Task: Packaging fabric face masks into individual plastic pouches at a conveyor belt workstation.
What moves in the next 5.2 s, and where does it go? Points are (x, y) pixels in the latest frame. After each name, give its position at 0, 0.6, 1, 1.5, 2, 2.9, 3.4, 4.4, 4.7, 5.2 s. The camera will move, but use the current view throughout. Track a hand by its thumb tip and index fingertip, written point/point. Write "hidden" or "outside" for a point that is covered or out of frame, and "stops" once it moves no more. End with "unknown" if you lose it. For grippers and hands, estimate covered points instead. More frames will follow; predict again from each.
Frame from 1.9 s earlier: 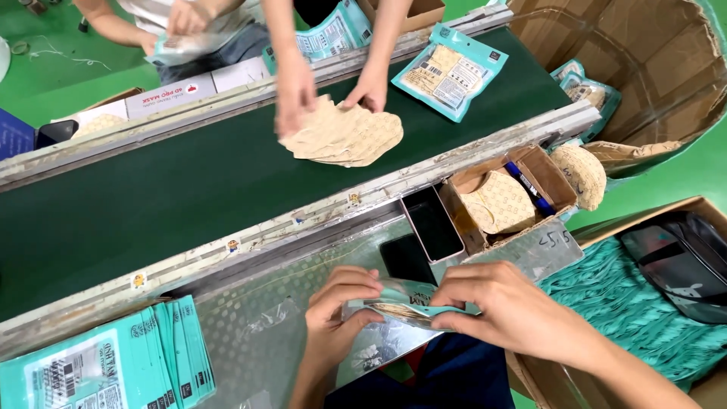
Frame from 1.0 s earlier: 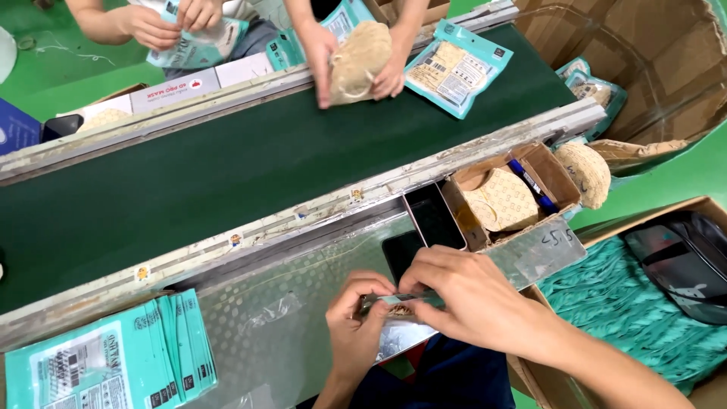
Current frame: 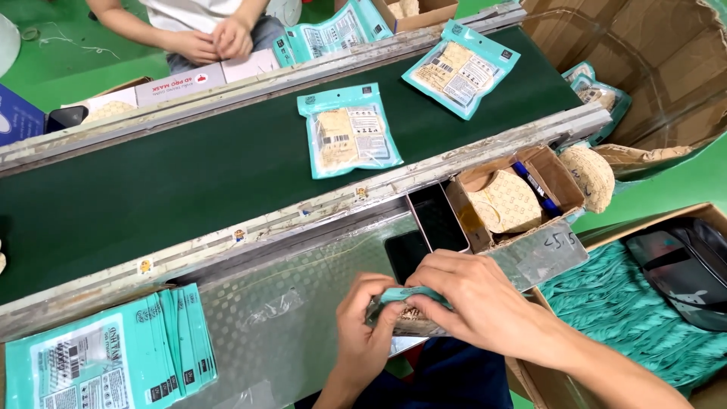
teal plastic mask pouch: (411, 309) (414, 318) (419, 328) (425, 321) (413, 307) (409, 322) (422, 315) (423, 322) (421, 322) (412, 314)
left hand: (397, 298)/(392, 290) (398, 303)/(390, 297) (392, 300)/(393, 291) (398, 301)/(392, 300) (403, 307)/(399, 293) (360, 312)/(364, 307) (411, 316)/(398, 289) (431, 333)/(420, 326) (431, 328)/(420, 321) (371, 331)/(356, 321)
right hand: (414, 304)/(415, 290) (422, 308)/(425, 294) (439, 321)/(437, 293) (445, 308)/(448, 294) (430, 309)/(427, 284) (465, 306)/(465, 297) (454, 316)/(450, 304) (451, 320)/(452, 305) (449, 324)/(450, 312) (492, 297)/(488, 287)

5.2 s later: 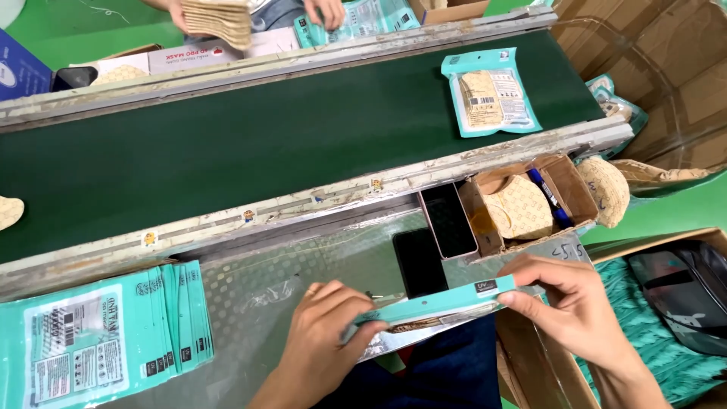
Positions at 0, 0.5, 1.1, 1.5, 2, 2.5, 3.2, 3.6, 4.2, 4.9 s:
teal plastic mask pouch: (434, 311) (423, 302) (431, 300) (466, 107) (453, 82) stops
stack of beige face masks: (9, 211) (9, 211) (9, 211) (9, 211) (9, 211) (54, 171) (266, 283) (337, 310) (352, 336) (372, 350)
beige fabric scrap: hidden hidden hidden hidden (50, 135) (50, 135) (50, 135) (50, 135) (251, 177) (258, 223)
left hand: (382, 325)/(368, 314) (355, 277)/(366, 275) (379, 294)/(376, 293) (258, 301)/(241, 277) (118, 252)/(41, 230) (129, 198)/(115, 168) (321, 341)/(304, 308) (173, 200)/(162, 176) (226, 195)/(225, 194) (254, 260)/(260, 256)
right hand: (506, 300)/(502, 290) (479, 295)/(470, 270) (449, 311)/(450, 299) (524, 117)/(527, 103) (452, 171)/(452, 153) (440, 209)/(435, 192) (322, 297)/(319, 274) (377, 316)/(369, 289) (395, 349)/(387, 315) (410, 364)/(402, 330)

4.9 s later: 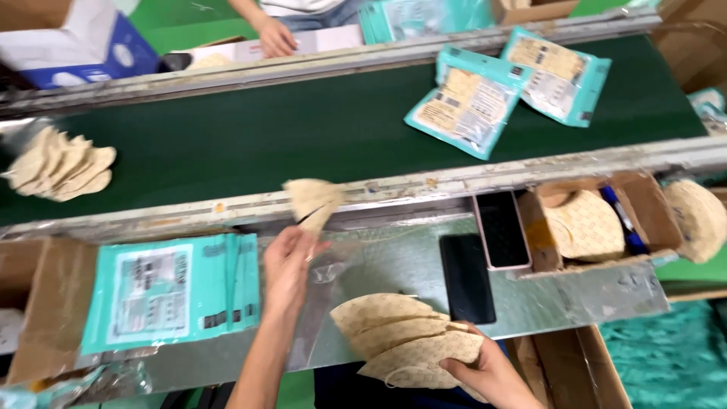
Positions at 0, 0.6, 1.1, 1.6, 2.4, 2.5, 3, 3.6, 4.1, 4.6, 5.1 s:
stack of beige face masks: (407, 341) (398, 303) (381, 304) (377, 268) (386, 265) (380, 267) (394, 281) (387, 279) (349, 297) (364, 288) (388, 292)
beige fabric scrap: (312, 202) (279, 295) (269, 303) (269, 303) (269, 303) (269, 303) (312, 390) hidden hidden hidden hidden
left hand: (306, 236)/(311, 233) (339, 343)/(276, 298) (388, 358)/(345, 268) (390, 323)/(351, 242) (405, 293)/(374, 250) (387, 301)/(360, 254) outside outside (361, 333)/(309, 275) (382, 311)/(374, 281) (218, 290)/(205, 282)
right hand: (442, 364)/(438, 329) (441, 323)/(438, 294) (424, 301)/(405, 258) (413, 278)/(399, 236) (417, 287)/(400, 230) (419, 278)/(406, 244) (416, 290)/(422, 259) (410, 289)/(412, 254) (396, 295)/(388, 259) (394, 325)/(372, 246) (395, 297)/(396, 283)

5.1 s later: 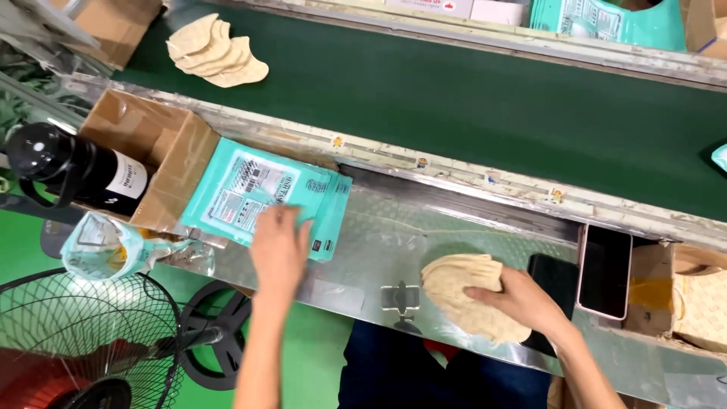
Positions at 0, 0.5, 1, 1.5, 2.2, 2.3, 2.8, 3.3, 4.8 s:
stack of beige face masks: (471, 295) (482, 304) (478, 318) (461, 322) (487, 323) (488, 322) (472, 311) (472, 312) (493, 219)
teal plastic mask pouch: (252, 193) (249, 199) (253, 196) (415, 256) (441, 237) (440, 236) (414, 247) (430, 245) (482, 230)
left hand: (312, 227)/(304, 215) (287, 216)/(279, 212) (281, 225)/(275, 223) (446, 310)/(441, 287) (441, 284)/(438, 278) (454, 289)/(451, 283) (461, 280)/(457, 267) (478, 287)/(483, 264) (467, 282)/(476, 275)
right hand: (468, 301)/(470, 287) (482, 301)/(479, 283) (485, 314)/(480, 292) (468, 314)/(462, 296) (484, 314)/(476, 299) (481, 313)/(475, 297) (471, 300)/(464, 290) (478, 294)/(470, 308) (489, 270)/(492, 248)

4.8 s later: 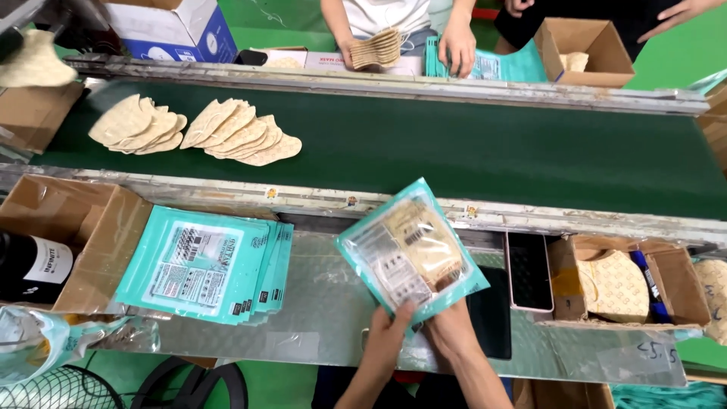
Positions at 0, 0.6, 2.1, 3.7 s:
stack of beige face masks: (423, 241) (445, 236) (424, 246) (447, 320)
teal plastic mask pouch: (411, 252) (429, 239) (409, 254) (444, 312)
left hand: (409, 304)/(417, 296) (403, 306)/(415, 301) (399, 313)/(401, 310) (432, 295)/(425, 298)
right hand: (427, 289)/(428, 268) (437, 281)/(436, 267) (409, 290)/(405, 289) (449, 307)/(459, 291)

